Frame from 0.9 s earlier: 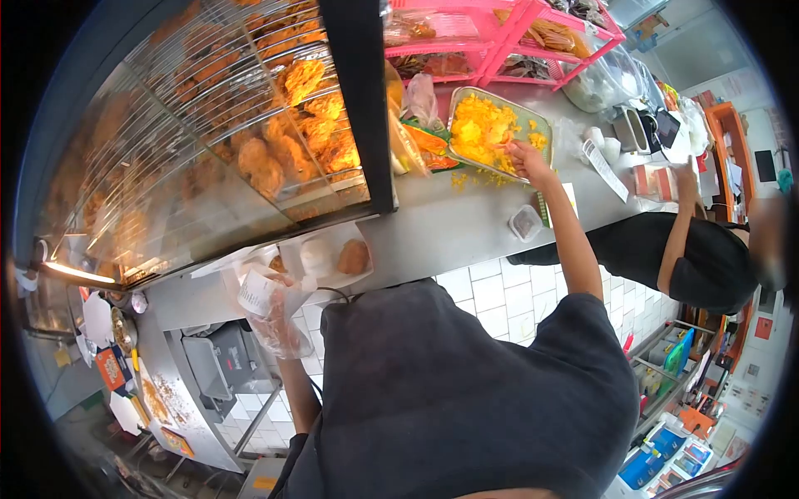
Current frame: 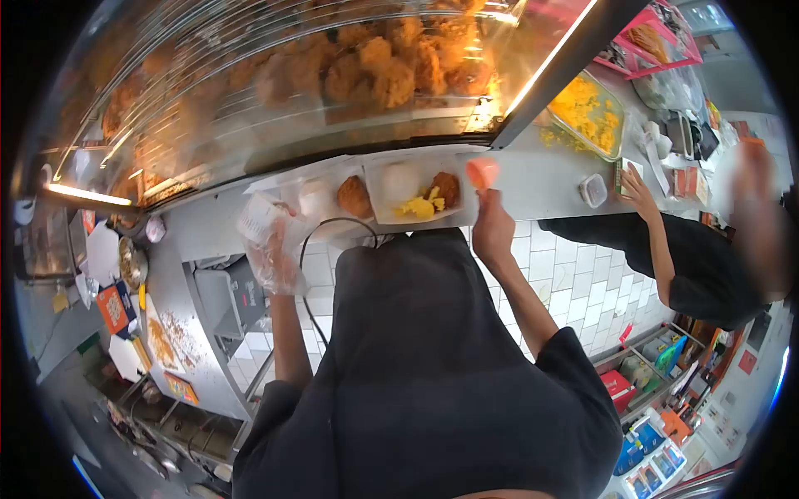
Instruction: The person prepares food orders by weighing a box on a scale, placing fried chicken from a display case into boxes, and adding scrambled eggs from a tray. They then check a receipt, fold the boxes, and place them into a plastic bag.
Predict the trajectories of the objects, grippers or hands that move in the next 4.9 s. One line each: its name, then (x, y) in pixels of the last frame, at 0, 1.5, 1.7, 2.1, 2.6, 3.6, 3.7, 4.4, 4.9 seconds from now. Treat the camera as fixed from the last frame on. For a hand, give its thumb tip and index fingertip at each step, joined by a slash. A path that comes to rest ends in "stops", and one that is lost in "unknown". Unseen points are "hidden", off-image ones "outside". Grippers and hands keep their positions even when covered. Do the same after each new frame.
orange plastic scoop: (482, 173) (590, 112) (591, 102) (591, 103) (591, 104) (348, 190) (345, 207) (612, 119) (600, 116)
white paper receipt: (258, 218) (364, 209) (352, 210) (332, 208) (312, 218) (257, 254) (267, 238) (287, 203) (280, 219)
left hand: (279, 222)/(268, 205) (391, 215)/(373, 203) (375, 210)/(353, 198) (349, 212)/(342, 201) (328, 219)/(317, 207) (270, 252)/(269, 242) (280, 244)/(281, 232) (290, 220)/(291, 204) (278, 225)/(277, 212)
right hand: (486, 196)/(486, 192) (601, 108)/(596, 108) (603, 114)/(599, 109) (575, 100)/(573, 95) (604, 112)/(595, 115) (352, 225)/(346, 213) (349, 233)/(345, 221) (605, 139)/(601, 141) (457, 205)/(461, 197)

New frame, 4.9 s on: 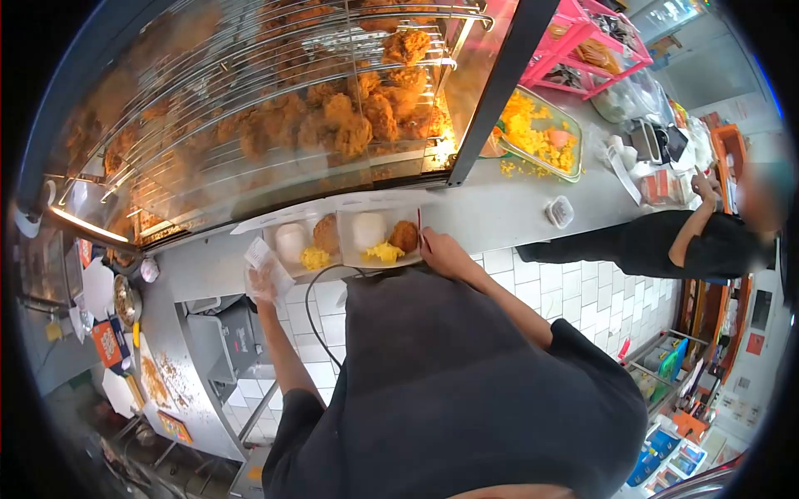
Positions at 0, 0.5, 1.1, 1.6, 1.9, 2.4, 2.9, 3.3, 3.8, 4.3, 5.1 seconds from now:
white paper receipt: (266, 264) (346, 243) (566, 124) (583, 109) (609, 116) (561, 168) (538, 208) (542, 205) (481, 329) (454, 460) (548, 297)
white meal box with rice and chicken: (383, 233) (480, 219) (504, 208) stops
white meal box with rice and chicken: (306, 242) (405, 227) (417, 224) (427, 221) stops
small dark green sauce packets: hidden hidden hidden hidden hidden hidden hidden hidden (560, 200) (511, 239) (552, 256)
left hand: (264, 269)/(263, 258) (351, 253)/(351, 241) (571, 130)/(535, 108) (602, 118)/(561, 94) (622, 121)/(580, 93) (576, 190)/(532, 168) (554, 200)/(483, 184) (557, 193)/(491, 169) (453, 352)/(436, 286) (411, 496)/(423, 439) (529, 331)/(520, 305)
right hand: (423, 241)/(427, 234) (517, 222)/(520, 224) (624, 86)/(623, 88) (611, 82)/(612, 84) (616, 79)/(617, 83) (649, 88)/(651, 85) (620, 99)/(624, 100) (632, 83)/(638, 80) (561, 207)/(548, 196) (485, 233)/(469, 206) (561, 288)/(563, 269)

